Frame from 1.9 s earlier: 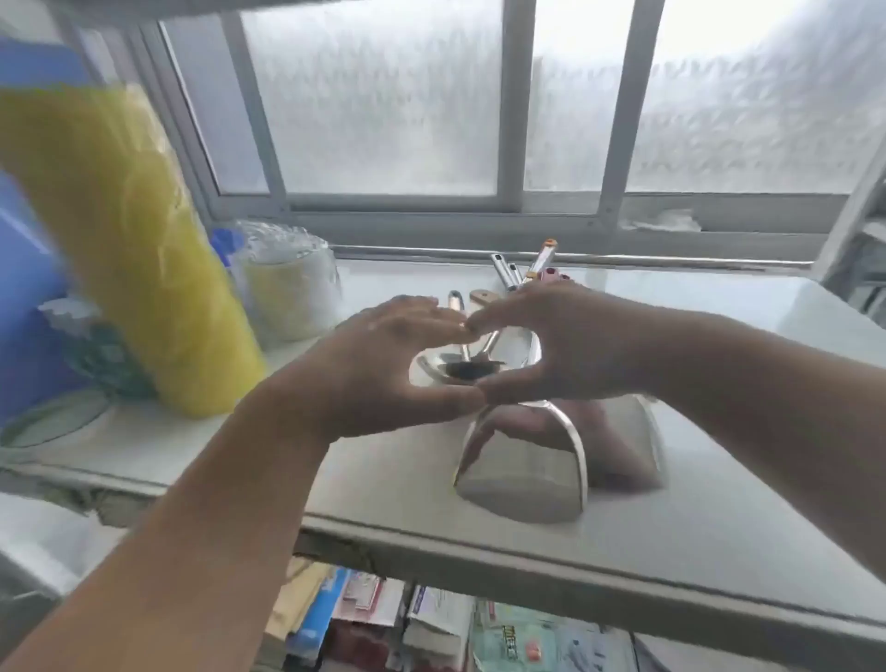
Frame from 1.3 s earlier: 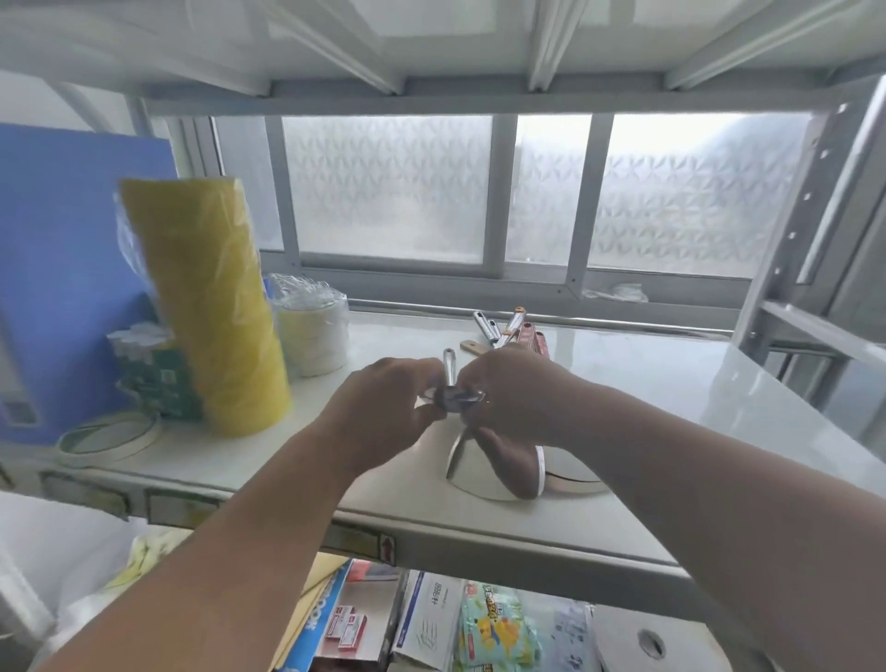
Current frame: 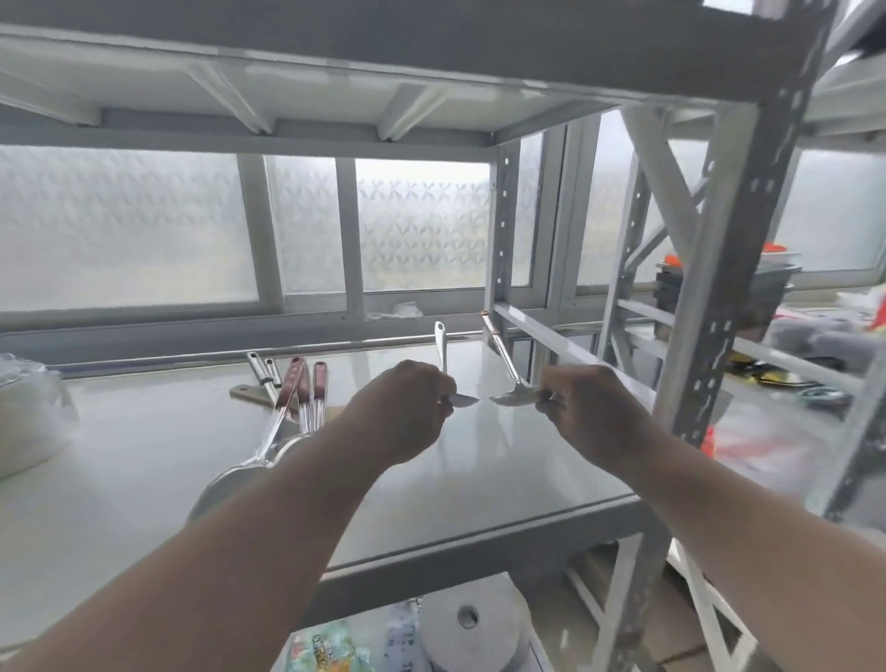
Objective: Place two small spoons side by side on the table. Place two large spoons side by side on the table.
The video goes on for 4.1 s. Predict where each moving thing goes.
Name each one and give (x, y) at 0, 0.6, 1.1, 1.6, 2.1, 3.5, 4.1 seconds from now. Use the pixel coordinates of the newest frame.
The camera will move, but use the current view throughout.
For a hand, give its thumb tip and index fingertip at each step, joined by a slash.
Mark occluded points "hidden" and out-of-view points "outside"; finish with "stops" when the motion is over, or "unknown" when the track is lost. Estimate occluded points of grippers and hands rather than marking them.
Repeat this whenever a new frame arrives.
small steel ladle: (443, 367) (458, 397) (460, 394) (467, 395) (482, 394) stops
long steel ladle with orange handle: (509, 367) (519, 393) (521, 388) (529, 391) stops
steel spatula with red-backed handle: (260, 454) (260, 454) (260, 454) (260, 454) (260, 454) (260, 454) (239, 455)
left hand: (447, 397)/(445, 407) (470, 420)/(469, 427) (487, 415)/(484, 420) (495, 423)/(495, 418) (486, 417)/(491, 423) (391, 400)/(370, 372) (255, 491)/(247, 451)
right hand: (547, 403)/(553, 408) (553, 442)/(551, 430) (537, 425)/(539, 426) (558, 433)/(566, 438) (561, 432)/(565, 435) (476, 446)/(469, 420) (277, 458)/(294, 438)

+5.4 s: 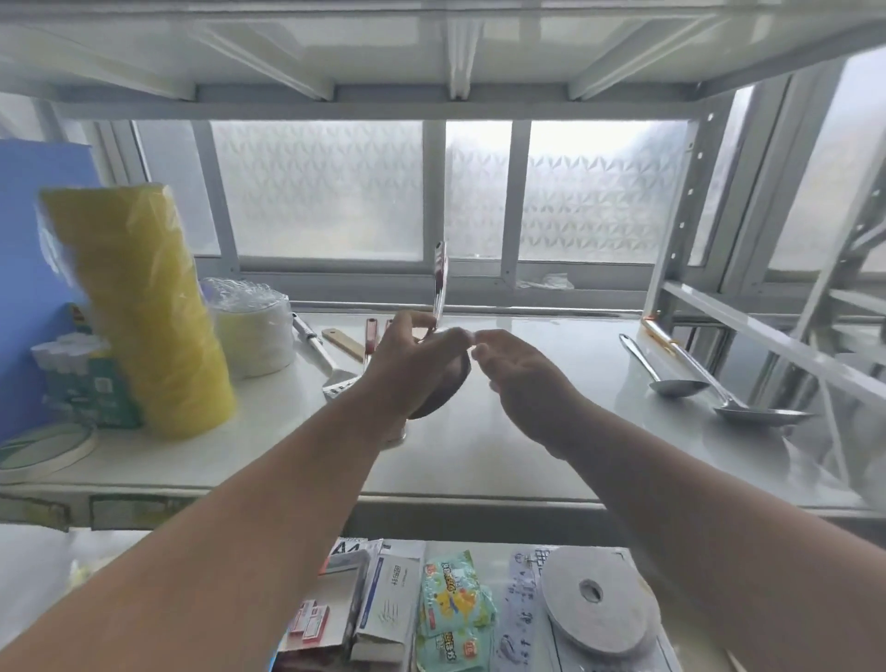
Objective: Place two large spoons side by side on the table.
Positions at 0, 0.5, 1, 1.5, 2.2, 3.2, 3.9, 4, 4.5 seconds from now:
steel spatula with red-backed handle: (438, 333) (587, 348) (628, 392) (640, 397) (628, 387) stops
steel spatula with red-backed handle: (450, 377) (450, 377) (450, 377) (450, 377) (367, 383) (481, 358) (604, 369) (603, 376) (596, 387)
left hand: (467, 336)/(438, 336) (573, 330)/(571, 349) (605, 403)/(615, 391) (617, 412)/(623, 401) (353, 416)/(348, 389) (453, 314)/(456, 345) (597, 392)/(596, 366) (593, 397)/(590, 379) (526, 413)/(497, 391)
right hand: (480, 345)/(461, 344) (587, 412)/(573, 375) (667, 441)/(618, 411) (659, 444)/(633, 428) (363, 420)/(394, 401) (489, 332)/(490, 319) (640, 394)/(596, 376) (633, 409)/(605, 392) (591, 423)/(592, 414)

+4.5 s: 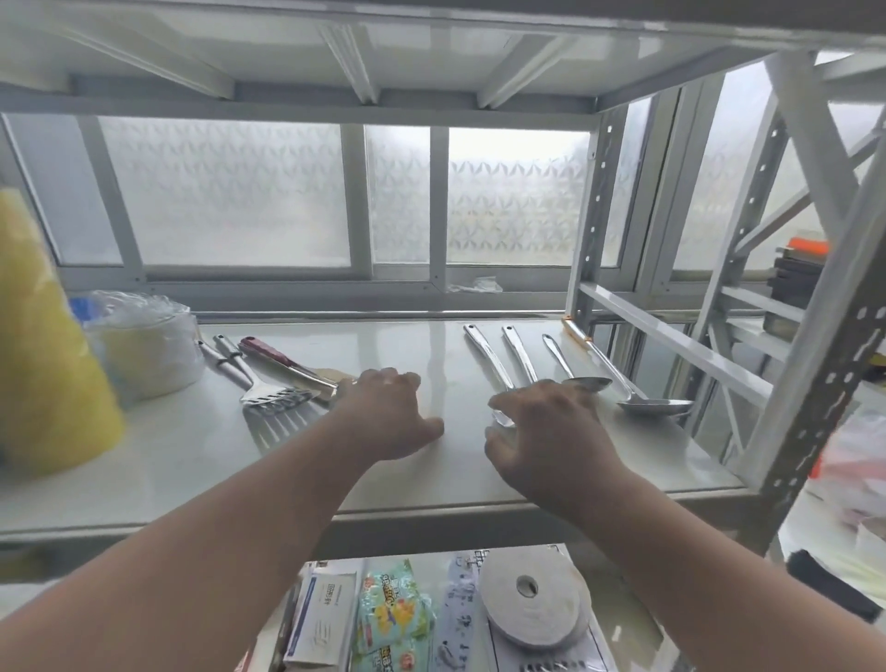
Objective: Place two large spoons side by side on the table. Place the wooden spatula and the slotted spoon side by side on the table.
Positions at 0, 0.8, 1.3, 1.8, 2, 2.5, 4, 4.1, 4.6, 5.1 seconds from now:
steel spatula with red-backed handle: (327, 385) (303, 382) (384, 359) (491, 380) (496, 388) (485, 392) stops
wooden spatula: (328, 376) (328, 376) (328, 376) (328, 376) (328, 376) (328, 376) (418, 376) (421, 386) stops
slotted steel turner: (251, 377) (251, 377) (251, 377) (251, 377) (251, 377) (251, 377) (272, 377) (272, 380) (263, 379) (243, 390)
slotted steel turner: (239, 377) (239, 377) (239, 377) (239, 377) (239, 377) (239, 377) (299, 394) (299, 397) (288, 375) (262, 389)
left hand: (435, 419)/(411, 398) (287, 440)/(282, 397) (397, 384)/(383, 361) (477, 397)/(475, 376) (489, 408)/(488, 390) (378, 394)/(380, 371) (300, 440)/(312, 410) (296, 439)/(309, 409) (231, 426)/(242, 409) (231, 441)/(243, 409)
right hand: (491, 426)/(496, 416) (315, 418)/(337, 395) (454, 361)/(438, 376) (534, 381)/(528, 395) (543, 397)/(530, 411) (416, 398)/(409, 393) (370, 420)/(399, 410) (329, 433)/(350, 403) (258, 439)/(255, 393) (319, 426)/(329, 390)

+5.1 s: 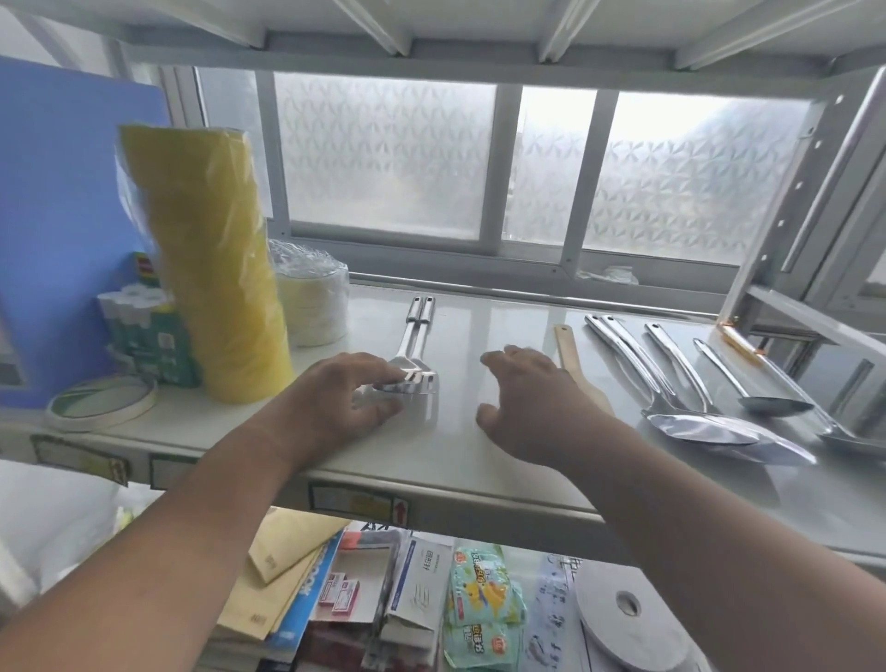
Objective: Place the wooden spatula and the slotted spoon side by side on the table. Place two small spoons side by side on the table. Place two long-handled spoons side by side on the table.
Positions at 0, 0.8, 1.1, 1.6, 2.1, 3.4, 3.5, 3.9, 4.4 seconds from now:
small steel ladle: (743, 389) (743, 389) (743, 389) (743, 389) (743, 389) (718, 370) (672, 366) (640, 373) (640, 373)
long steel ladle with orange handle: (803, 394) (803, 394) (803, 394) (803, 394) (803, 394) (803, 394) (803, 394) (803, 394) (825, 398)
steel spatula with red-backed handle: (707, 406) (707, 406) (707, 406) (707, 406) (681, 388) (584, 360) (571, 366) stops
steel spatula with red-backed handle: (671, 396) (671, 396) (671, 396) (671, 396) (641, 380) (535, 356) (525, 359) stops
steel spatula with red-backed handle: (656, 399) (656, 399) (656, 399) (656, 399) (624, 380) (523, 362) (510, 364) stops
wooden spatula: (576, 374) (477, 352) (470, 360) stops
left hand: (403, 402)/(410, 372) (448, 390)/(439, 391) (453, 390)/(438, 379) (719, 463)/(715, 414) (641, 414)/(639, 429) (622, 407)/(614, 415) (612, 402)/(597, 411) (636, 413)/(602, 400) (659, 401)/(676, 406)
right hand: (483, 401)/(488, 366) (455, 394)/(438, 389) (488, 399)/(474, 363) (724, 464)/(705, 405) (703, 450)/(645, 424) (756, 408)/(707, 398) (714, 408)/(668, 398) (735, 408)/(727, 383) outside/(845, 442)

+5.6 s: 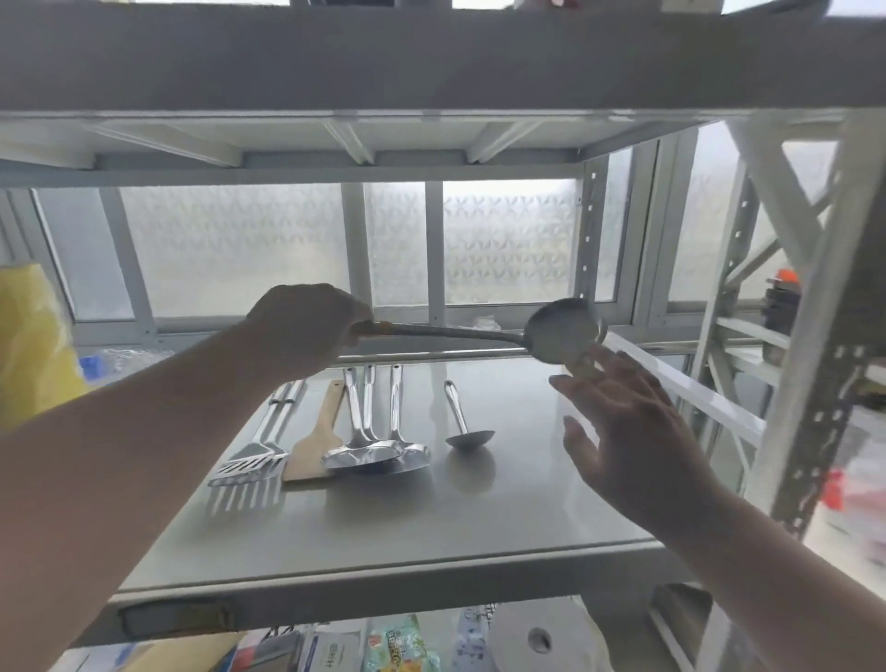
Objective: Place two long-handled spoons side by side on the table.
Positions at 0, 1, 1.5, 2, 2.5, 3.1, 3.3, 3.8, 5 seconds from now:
small steel ladle: (461, 421) (461, 421) (461, 421) (461, 421) (461, 421) (461, 421) (461, 421) (461, 421) (522, 336)
long steel ladle with orange handle: (478, 334) (570, 353) (574, 389) (597, 396) stops
left hand: (371, 334)/(371, 344) (598, 409)/(598, 431) (592, 422)/(611, 420) (603, 434)/(619, 404) (605, 437)/(614, 402) (604, 434)/(614, 403) (604, 434)/(614, 403) (600, 427)/(600, 394) (473, 295)/(485, 320)
right hand: (576, 427)/(561, 383) (605, 425)/(604, 434) (624, 419)/(631, 439) (619, 426)/(641, 452) (631, 436)/(645, 455) (629, 435)/(646, 454) (629, 434)/(648, 453) (630, 429)/(645, 452) (541, 397)/(535, 401)

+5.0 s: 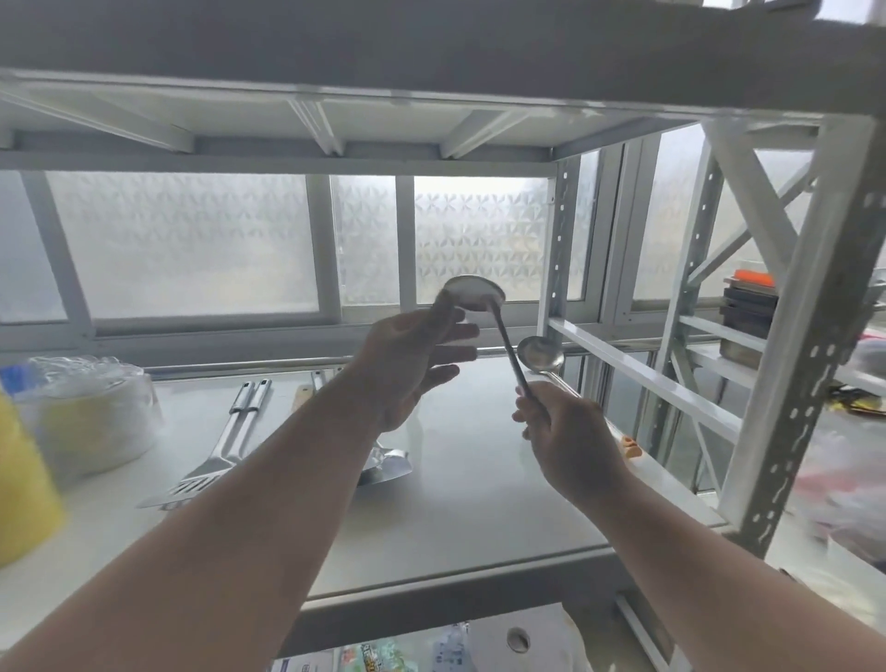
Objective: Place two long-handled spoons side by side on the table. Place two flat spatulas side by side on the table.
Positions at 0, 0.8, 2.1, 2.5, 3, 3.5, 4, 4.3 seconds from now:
small steel ladle: (504, 337) (516, 399) (498, 371) (499, 368) (500, 369) (491, 379) stops
steel spatula with red-backed handle: (388, 457) (388, 457) (388, 457) (388, 457) (388, 457) (388, 457) (370, 446) (405, 438)
steel spatula with red-backed handle: (344, 433) (344, 433) (344, 433) (344, 433) (344, 433) (344, 433) (286, 442) (285, 392)
steel spatula with red-backed handle: (368, 459) (368, 459) (368, 459) (368, 459) (368, 459) (368, 459) (267, 445) (262, 398)
left hand: (459, 296)/(468, 321) (497, 419)/(470, 403) (489, 424)/(471, 405) (490, 423)/(471, 405) (488, 426)/(463, 413) (389, 466)/(357, 477) (313, 479)/(299, 479) (352, 453)/(349, 393)
right hand: (524, 399)/(517, 403) (535, 412)/(535, 438) (520, 402)/(513, 404) (515, 396)/(510, 389) (512, 394)/(507, 384) (395, 448)/(400, 424) (351, 506)/(368, 481) (421, 457)/(404, 454)

